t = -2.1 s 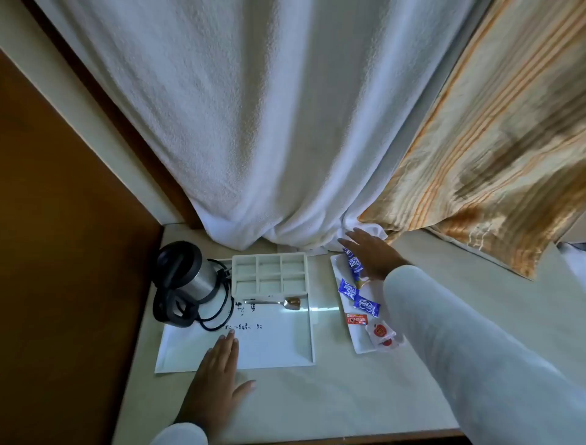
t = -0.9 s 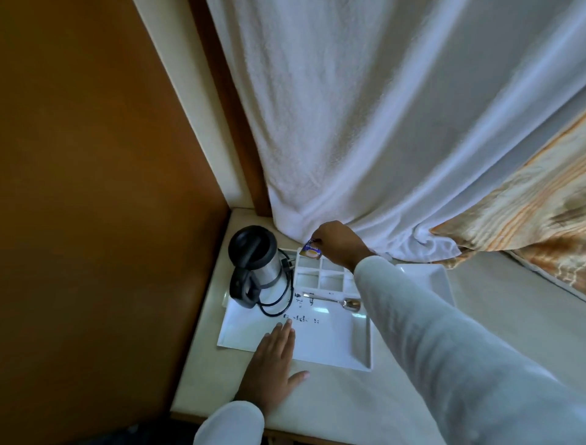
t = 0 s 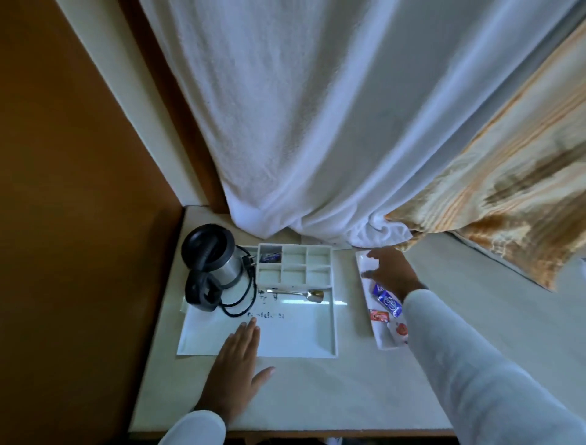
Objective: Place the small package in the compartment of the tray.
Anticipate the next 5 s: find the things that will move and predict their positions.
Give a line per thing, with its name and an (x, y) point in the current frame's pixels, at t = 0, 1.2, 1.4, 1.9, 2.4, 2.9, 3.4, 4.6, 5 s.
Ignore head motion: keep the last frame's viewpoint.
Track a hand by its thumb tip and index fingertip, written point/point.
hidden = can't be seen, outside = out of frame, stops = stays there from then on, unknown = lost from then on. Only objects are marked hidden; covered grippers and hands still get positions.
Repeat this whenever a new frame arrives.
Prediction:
pair of blue sachets: (387, 299) (329, 250) (319, 252) (318, 254) (320, 258) stops
red sachet: (379, 316) (379, 316) (379, 316) (379, 316) (373, 311) (314, 253) (302, 255) stops
white and red sachets: (401, 330) (401, 330) (401, 330) (401, 330) (401, 330) (401, 330) hidden (382, 326) (312, 286)
right hand: (367, 278)/(370, 259) (329, 255)/(330, 243) (320, 256)/(320, 244) (320, 260)/(330, 248) (381, 325)/(380, 319) (319, 251)/(315, 251) (323, 259)/(333, 254) (387, 333)/(384, 334) (308, 291)/(307, 291)

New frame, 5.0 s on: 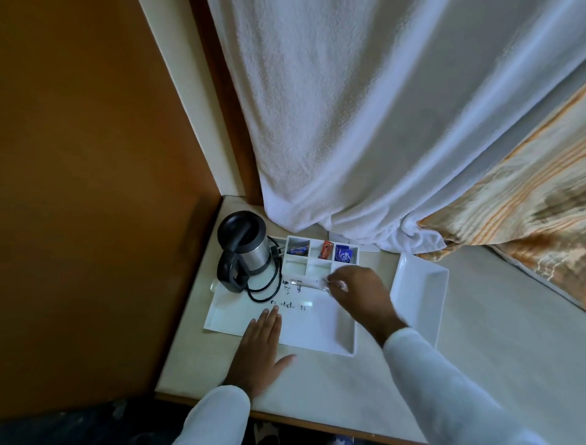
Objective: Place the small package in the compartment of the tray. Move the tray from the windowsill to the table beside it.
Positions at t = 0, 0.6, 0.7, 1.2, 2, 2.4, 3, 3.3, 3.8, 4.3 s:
white and red sachets: (335, 284) (277, 264) (275, 263) (17, 307) stops
white compartment tray with kettle: (287, 297) (287, 297) (287, 297) (287, 297) (286, 299) (285, 340) outside outside outside outside
left hand: (296, 357)/(279, 321) (292, 357)/(279, 316) (292, 357)/(279, 316) (245, 338)/(241, 318) (219, 295)/(216, 287) (207, 330)/(203, 319) outside outside outside outside
right hand: (332, 284)/(330, 285) (301, 269)/(296, 265) (296, 273)/(292, 268) (351, 314)/(363, 294) (363, 311)/(362, 309) (379, 354)/(379, 351) outside outside outside outside

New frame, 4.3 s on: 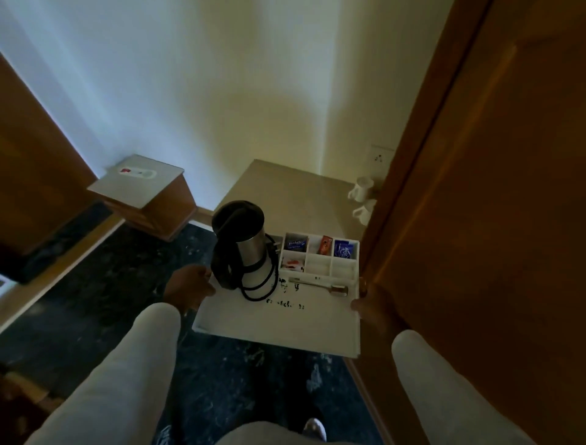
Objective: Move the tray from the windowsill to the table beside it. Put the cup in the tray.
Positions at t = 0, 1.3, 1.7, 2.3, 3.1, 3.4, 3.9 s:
white compartment tray with kettle: (283, 295) (284, 203) (286, 198) stops
white cup: (365, 213) (365, 213) (365, 213) (347, 197) (286, 199) stops
left hand: (213, 293)/(211, 284) (246, 197)/(245, 192) (251, 187)/(244, 179) (259, 212)/(255, 198) (259, 216)/(254, 203) (258, 215)/(255, 202) (260, 206)/(253, 203)
right hand: (352, 304)/(353, 290) (322, 216)/(326, 214) (333, 198)/(335, 207) (331, 194)/(331, 196) (275, 195)/(277, 202) (340, 181)/(345, 190) (348, 190)/(349, 195)

